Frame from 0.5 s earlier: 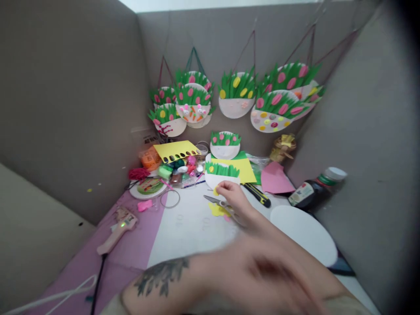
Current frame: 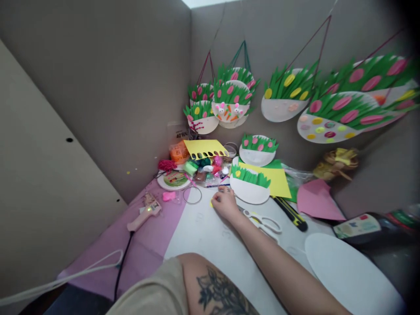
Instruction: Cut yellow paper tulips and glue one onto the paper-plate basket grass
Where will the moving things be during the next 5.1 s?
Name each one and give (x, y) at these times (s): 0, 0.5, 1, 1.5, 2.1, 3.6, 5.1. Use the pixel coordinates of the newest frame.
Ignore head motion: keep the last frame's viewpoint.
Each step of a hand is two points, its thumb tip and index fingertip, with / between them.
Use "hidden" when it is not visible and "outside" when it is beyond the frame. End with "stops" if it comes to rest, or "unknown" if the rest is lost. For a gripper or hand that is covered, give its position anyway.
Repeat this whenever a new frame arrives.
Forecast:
thin roll of double-sided tape: (192, 194) (192, 194) (202, 195) (218, 174) (232, 187) (234, 190) (233, 191)
right hand: (214, 200)/(213, 201) (229, 196)/(227, 193) (248, 211)/(243, 201) (214, 274)/(203, 264) (242, 193)/(238, 184) (251, 192)/(249, 192) (242, 195)/(238, 191)

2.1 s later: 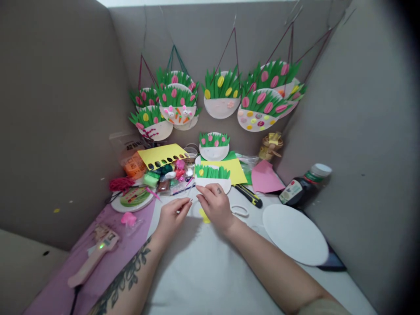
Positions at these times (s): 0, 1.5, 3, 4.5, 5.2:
right hand: (200, 196)/(195, 187) (208, 193)/(207, 193) (202, 198)/(197, 195) (200, 200)/(201, 201) (202, 200)/(199, 202)

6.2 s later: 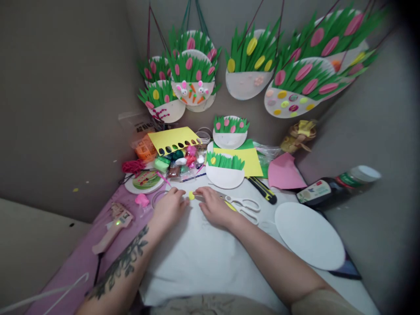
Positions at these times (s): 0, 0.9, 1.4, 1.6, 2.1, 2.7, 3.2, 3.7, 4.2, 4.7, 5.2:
small yellow paper tulip: (191, 195) (193, 196) (200, 199) (202, 195) (199, 193) (200, 195) (199, 194) (200, 196) (199, 195) (200, 196) (194, 189)
left hand: (186, 202)/(185, 195) (189, 197)/(191, 196) (194, 200)/(199, 202) (200, 199)/(199, 193) (195, 195)/(197, 196) (196, 197)/(200, 198) (196, 196)/(197, 201) (198, 197)/(199, 201) (196, 196)/(199, 198) (197, 199)/(200, 199) (191, 192)/(192, 195)
right hand: (203, 204)/(196, 194) (201, 207)/(195, 195) (202, 195)/(205, 186) (206, 191)/(211, 184) (204, 195)/(204, 196) (205, 194)/(204, 194) (205, 193)/(203, 194) (203, 194)/(203, 197) (203, 196)/(200, 196) (203, 196)/(200, 198) (218, 188)/(216, 192)

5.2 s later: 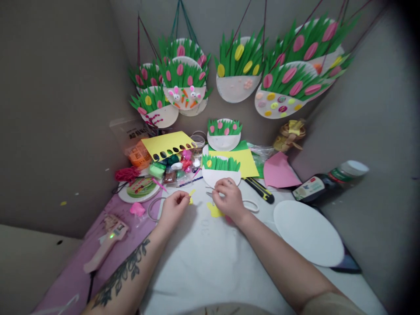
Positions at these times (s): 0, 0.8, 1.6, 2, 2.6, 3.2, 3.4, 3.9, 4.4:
small yellow paper tulip: (192, 194) (198, 201) (187, 200) (195, 203) (189, 201) stops
left hand: (188, 197)/(189, 201) (195, 202)/(196, 205) (183, 200)/(182, 205) (190, 205)/(193, 208) (179, 202)/(183, 198) (180, 205)/(182, 202) (181, 205)/(182, 202) (184, 204)/(183, 202) (184, 204)/(183, 202)
right hand: (216, 192)/(214, 195) (200, 198)/(200, 200) (198, 207)/(190, 205) (198, 199)/(198, 199) (191, 194)/(190, 197) stops

